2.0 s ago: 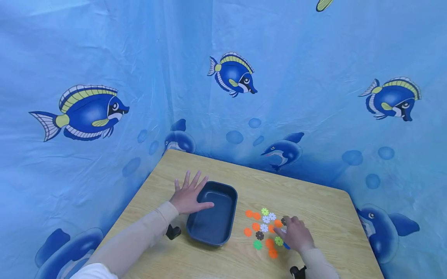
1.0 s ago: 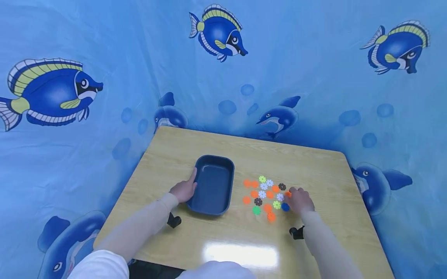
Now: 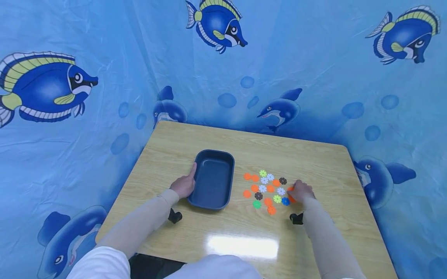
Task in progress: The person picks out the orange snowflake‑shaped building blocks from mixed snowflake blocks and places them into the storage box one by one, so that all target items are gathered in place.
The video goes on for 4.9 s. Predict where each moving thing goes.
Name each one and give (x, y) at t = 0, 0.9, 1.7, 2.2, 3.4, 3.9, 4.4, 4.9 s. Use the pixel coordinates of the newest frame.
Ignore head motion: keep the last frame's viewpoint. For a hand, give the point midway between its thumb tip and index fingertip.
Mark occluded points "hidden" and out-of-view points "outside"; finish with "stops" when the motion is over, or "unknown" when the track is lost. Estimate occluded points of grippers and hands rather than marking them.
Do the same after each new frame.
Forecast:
orange snowflake block: (291, 190) (212, 181) (199, 196) stops
orange snowflake block: (293, 199) (293, 199) (293, 199) hidden (293, 203) (273, 177) (211, 174) (200, 185)
right hand: (296, 191) (219, 180) (213, 182) (281, 177) (296, 201) (278, 176) (218, 174) (210, 183)

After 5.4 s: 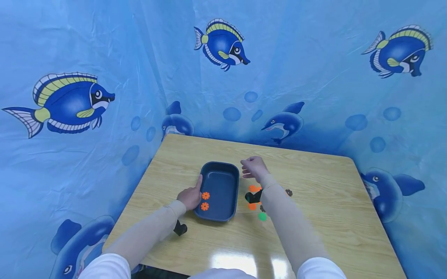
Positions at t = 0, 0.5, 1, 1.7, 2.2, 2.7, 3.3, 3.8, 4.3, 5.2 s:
orange snowflake block: (259, 190) (259, 190) (259, 190) (258, 190) (242, 168) (212, 180) (208, 186) stops
orange snowflake block: (253, 188) (253, 188) (253, 188) (253, 188) (253, 188) (253, 188) (253, 188) (253, 188) (253, 188) (246, 167)
right hand: (244, 164) (263, 189) (263, 191) (263, 190) (248, 168) (219, 177) (218, 179) (249, 168) (256, 190) (249, 168)

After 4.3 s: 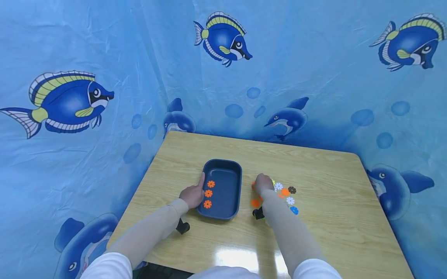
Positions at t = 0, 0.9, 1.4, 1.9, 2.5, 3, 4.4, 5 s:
orange snowflake block: (254, 186) (249, 164) (220, 172) (216, 177) stops
right hand: (259, 188) (252, 166) (226, 172) (223, 174) (258, 161) (293, 194) (288, 190) (288, 194)

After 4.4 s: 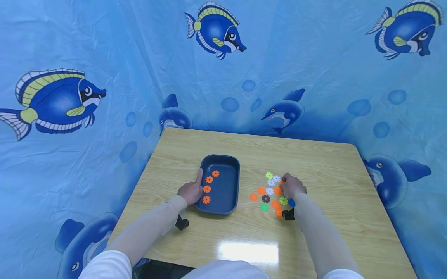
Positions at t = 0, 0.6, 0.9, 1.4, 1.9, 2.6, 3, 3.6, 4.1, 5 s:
orange snowflake block: (282, 184) (282, 184) (277, 180) (230, 178) (207, 203) stops
orange snowflake block: (278, 191) (278, 191) (278, 191) (278, 191) (278, 191) (278, 191) (278, 191) (278, 191) (277, 192) (226, 180)
right hand: (286, 183) (286, 187) (281, 178) (236, 177) (213, 199) (238, 171) (270, 174) (284, 190) (283, 192) (232, 179)

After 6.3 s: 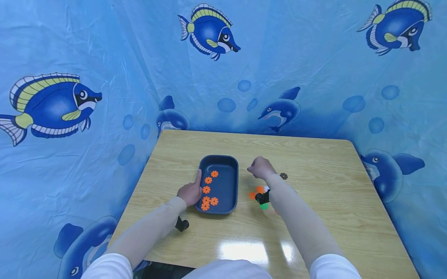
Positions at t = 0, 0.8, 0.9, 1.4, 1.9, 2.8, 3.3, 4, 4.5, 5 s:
orange snowflake block: (261, 189) (261, 190) (261, 190) (261, 191) (263, 182) (220, 180) (218, 190) stops
right hand: (255, 172) (264, 188) (264, 188) (265, 189) (268, 179) (226, 178) (221, 184) (258, 184) (258, 198) (258, 196)

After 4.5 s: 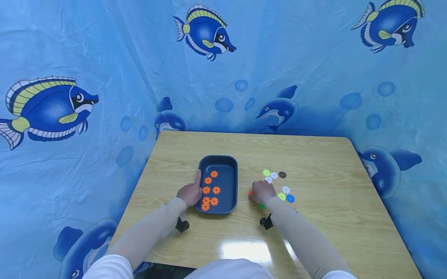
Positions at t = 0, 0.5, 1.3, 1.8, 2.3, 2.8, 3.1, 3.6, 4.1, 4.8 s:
orange snowflake block: (251, 194) (250, 193) (237, 173) (218, 178) (222, 178) stops
orange snowflake block: (274, 200) (274, 200) (274, 200) (274, 200) (274, 200) (274, 200) (274, 200) (273, 200) (273, 200) (251, 164)
right hand: (257, 197) (257, 195) (243, 173) (224, 177) (224, 176) (265, 174) (279, 194) (278, 201) (277, 199) (255, 164)

